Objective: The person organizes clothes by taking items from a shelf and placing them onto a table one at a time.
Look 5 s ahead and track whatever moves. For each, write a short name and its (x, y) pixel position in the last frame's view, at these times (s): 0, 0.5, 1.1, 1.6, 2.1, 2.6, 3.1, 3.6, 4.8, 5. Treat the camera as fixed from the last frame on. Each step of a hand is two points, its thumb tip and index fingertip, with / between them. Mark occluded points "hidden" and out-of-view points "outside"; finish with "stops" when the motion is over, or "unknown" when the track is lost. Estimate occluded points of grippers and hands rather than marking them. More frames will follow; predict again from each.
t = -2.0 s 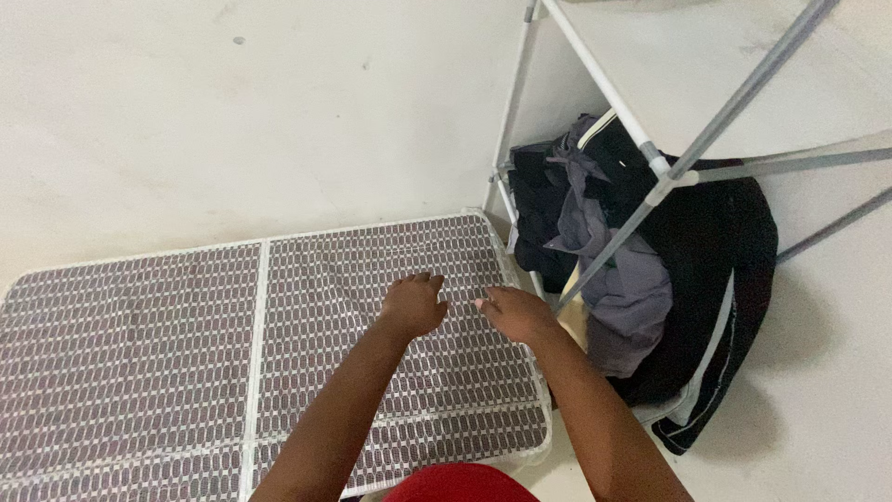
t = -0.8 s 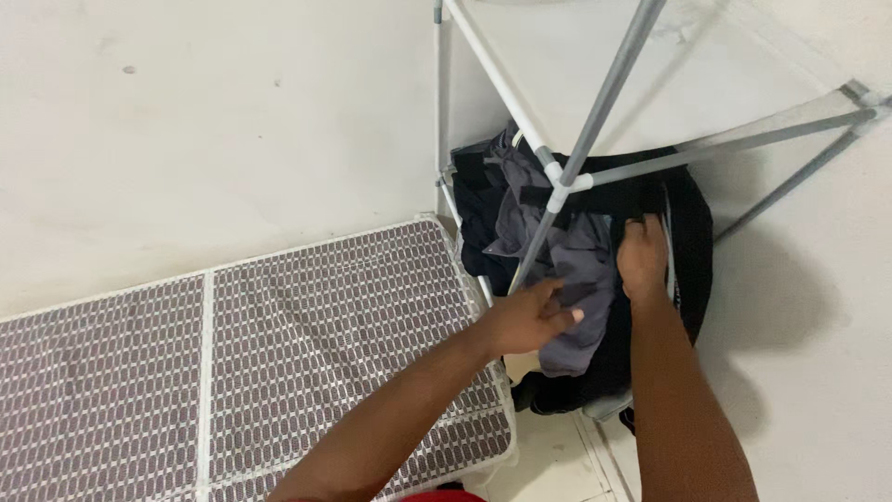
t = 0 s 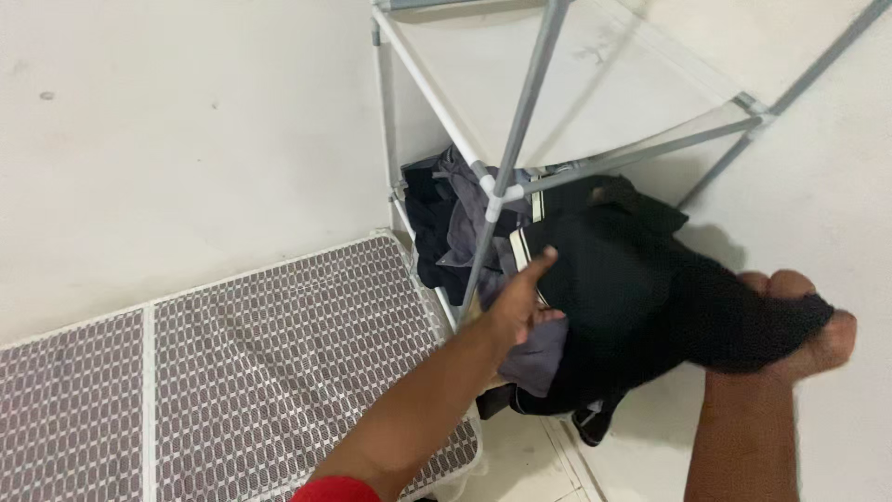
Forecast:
black pants with white striped waistband: (641, 307) (590, 425) outside outside outside outside outside outside outside outside
left hand: (546, 254)/(541, 265) (585, 342)/(613, 343) outside outside outside outside outside outside outside outside
right hand: (824, 322)/(781, 337) (751, 451)/(732, 419) outside/(405, 464) outside/(335, 475) outside (402, 486)/(378, 469) outside outside outside outside

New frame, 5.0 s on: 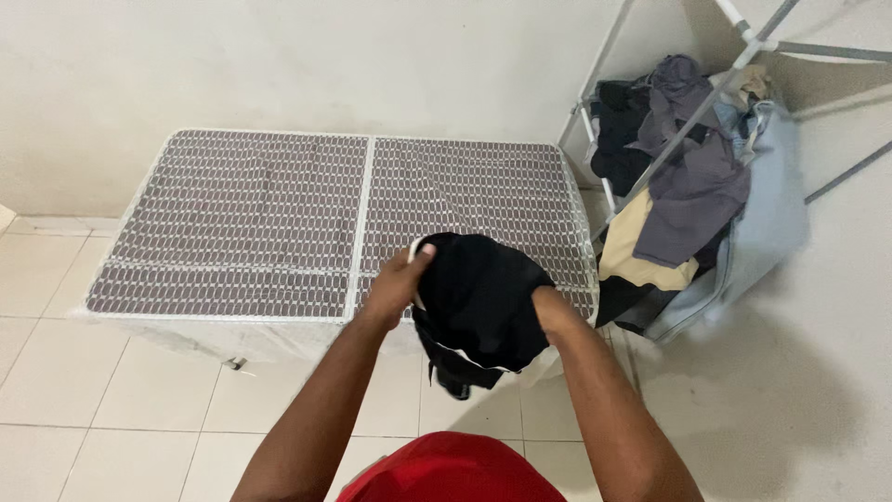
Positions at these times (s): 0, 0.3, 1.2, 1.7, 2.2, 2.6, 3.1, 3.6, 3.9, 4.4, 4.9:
black pants with white striped waistband: (478, 307) (486, 315) (450, 327) (482, 321) (481, 303) (458, 314) (486, 306) (509, 285) (487, 259) (444, 228) (443, 241)
left hand: (432, 250)/(434, 253) (480, 306)/(463, 266) (459, 274)/(438, 250) (487, 301)/(446, 263) (442, 256)/(456, 245) (454, 240)/(467, 235) (481, 229)/(494, 234) (495, 211)/(481, 201) (496, 196)/(495, 194) (464, 142)/(475, 143) (441, 168)/(442, 175)
right hand: (506, 291)/(504, 292) (496, 299)/(500, 303) (497, 273)/(493, 271) (500, 249)/(497, 248) (545, 236)/(554, 223) (500, 299)/(521, 272) (515, 280)/(522, 267) (546, 210)/(557, 210) (509, 167)/(521, 173) (496, 142)/(500, 138) (513, 189)/(516, 192)

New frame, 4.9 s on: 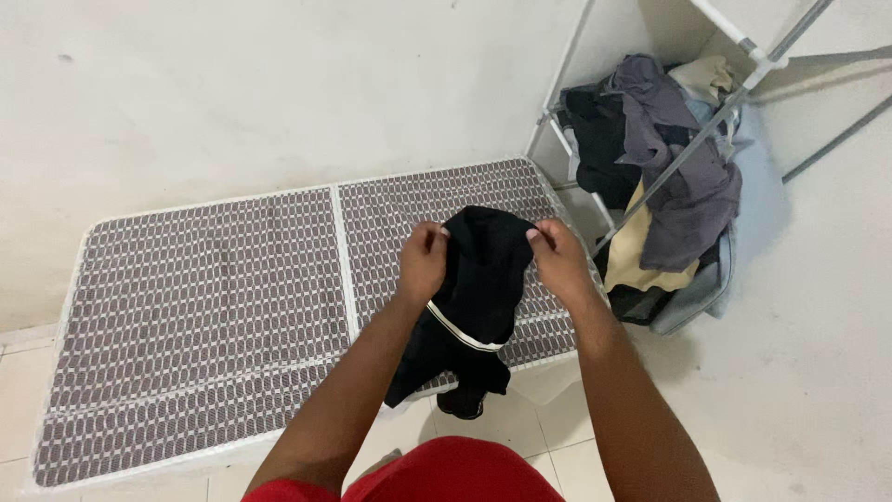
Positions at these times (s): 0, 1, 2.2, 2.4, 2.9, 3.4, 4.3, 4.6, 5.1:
black pants with white striped waistband: (467, 304) (476, 320) (473, 311) (472, 313) (476, 307) (481, 312) (473, 301) stops
left hand: (449, 227)/(449, 231) (497, 232)/(485, 259) (469, 221)/(476, 226) (467, 223)/(480, 228) (472, 226)/(464, 248) (503, 228)/(499, 237) (441, 201)/(452, 205) (454, 202)/(468, 211) (450, 209)/(462, 225)
right hand: (530, 233)/(530, 233) (529, 270)/(530, 256) (537, 249)/(530, 243) (519, 257)/(523, 245) (542, 220)/(532, 218) (533, 220)/(542, 204) (552, 258)/(550, 246) (521, 253)/(534, 248) (532, 245)/(537, 236)

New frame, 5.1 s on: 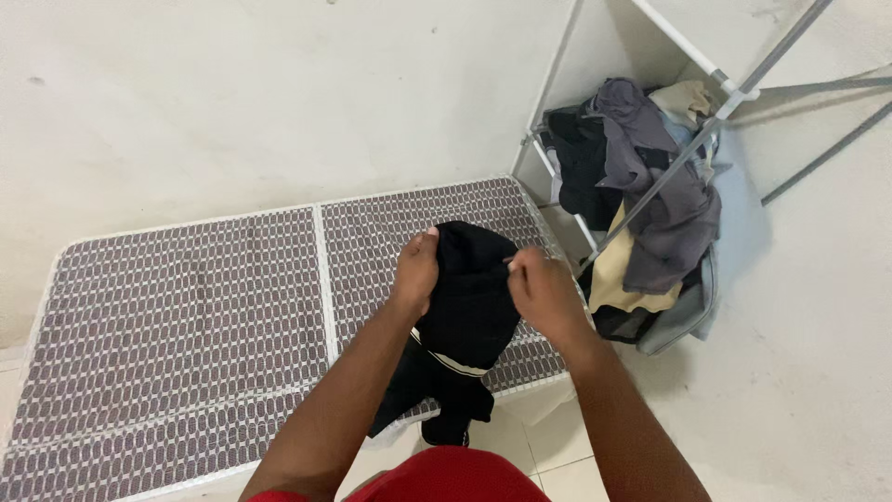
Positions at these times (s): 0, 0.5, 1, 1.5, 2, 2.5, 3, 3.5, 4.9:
black pants with white striped waistband: (457, 328) (458, 333) (433, 317) (418, 265) (354, 275) (301, 317) (212, 268) (177, 358) (109, 355)
left hand: (433, 231)/(445, 246) (451, 260)/(449, 272) (396, 224)/(411, 224) (394, 342)/(398, 328) (210, 215)/(248, 206) (242, 219)/(266, 224) (228, 330)/(169, 290) (100, 364)/(124, 340) (272, 355)/(266, 331)
right hand: (513, 267)/(517, 259) (522, 252)/(518, 256) (464, 297)/(465, 262) (453, 170)/(438, 154) (481, 228)/(491, 237) (306, 309)/(300, 264) (236, 208)/(233, 188) (197, 237)/(200, 231) (355, 364)/(364, 346)

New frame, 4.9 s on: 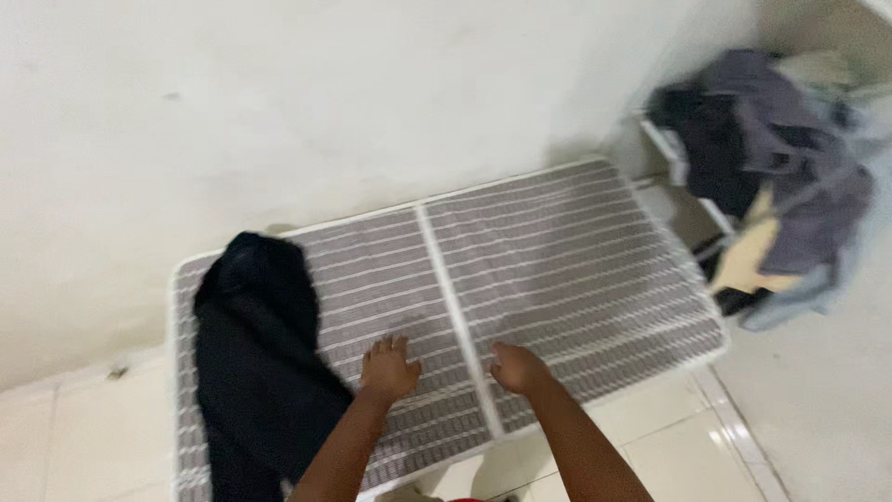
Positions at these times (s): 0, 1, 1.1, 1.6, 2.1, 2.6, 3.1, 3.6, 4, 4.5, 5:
light blue jeans: (843, 237) (843, 237) (843, 237) (843, 237) (843, 237) (809, 198) outside outside outside (787, 352) (651, 334)
left hand: (419, 366)/(402, 340) (677, 346)/(658, 328) (711, 323)/(690, 304) (834, 210)/(797, 176) (811, 201)/(793, 169) (764, 204)/(749, 179) (803, 206)/(787, 159) outside outside (731, 286)/(685, 270) (583, 286)/(583, 267)
right hand: (494, 369)/(495, 349) (741, 376)/(741, 362) (757, 352)/(759, 334) (825, 217)/(851, 195) (834, 173)/(864, 151) (857, 154)/(845, 153) outside outside outside (881, 322)/(879, 279) (770, 206)/(730, 201)

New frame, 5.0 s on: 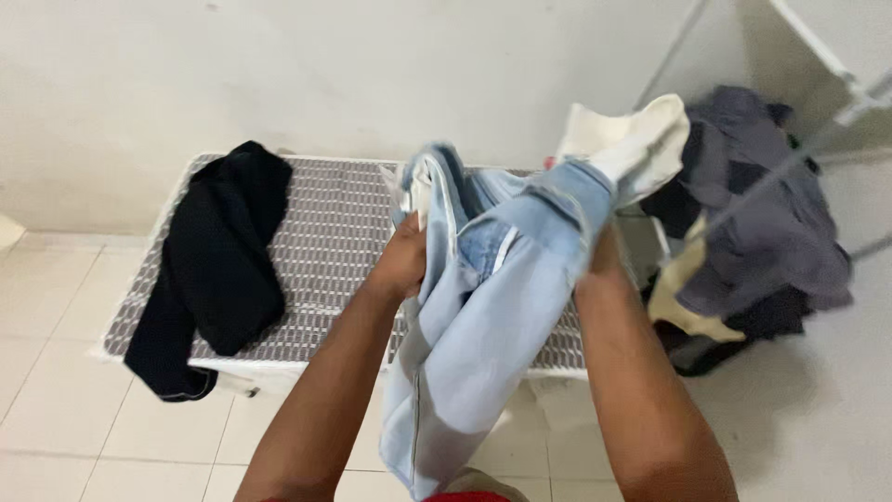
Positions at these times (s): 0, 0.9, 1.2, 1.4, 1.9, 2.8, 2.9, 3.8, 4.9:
light blue jeans: (495, 286) (309, 207) (262, 204) (252, 205) (267, 197) (267, 197) (267, 197) hidden hidden
gray-purple garment: (767, 209) (767, 209) (767, 209) (767, 209) (767, 209) (767, 209) (767, 209) (767, 209) (867, 412)
left hand: (442, 223)/(454, 213) (256, 227)/(284, 242) (229, 213)/(202, 205) (253, 234)/(210, 208) (270, 270)/(236, 244) (514, 318)/(511, 286) (551, 319)/(548, 284) (752, 263)/(747, 225) (870, 301)/(882, 294)
right hand: (580, 166)/(556, 160) (337, 96)/(333, 113) (291, 115)/(302, 121) (275, 139)/(309, 132) (332, 258)/(338, 231) (589, 365)/(605, 349) (623, 358)/(638, 343) (768, 243)/(783, 233) outside

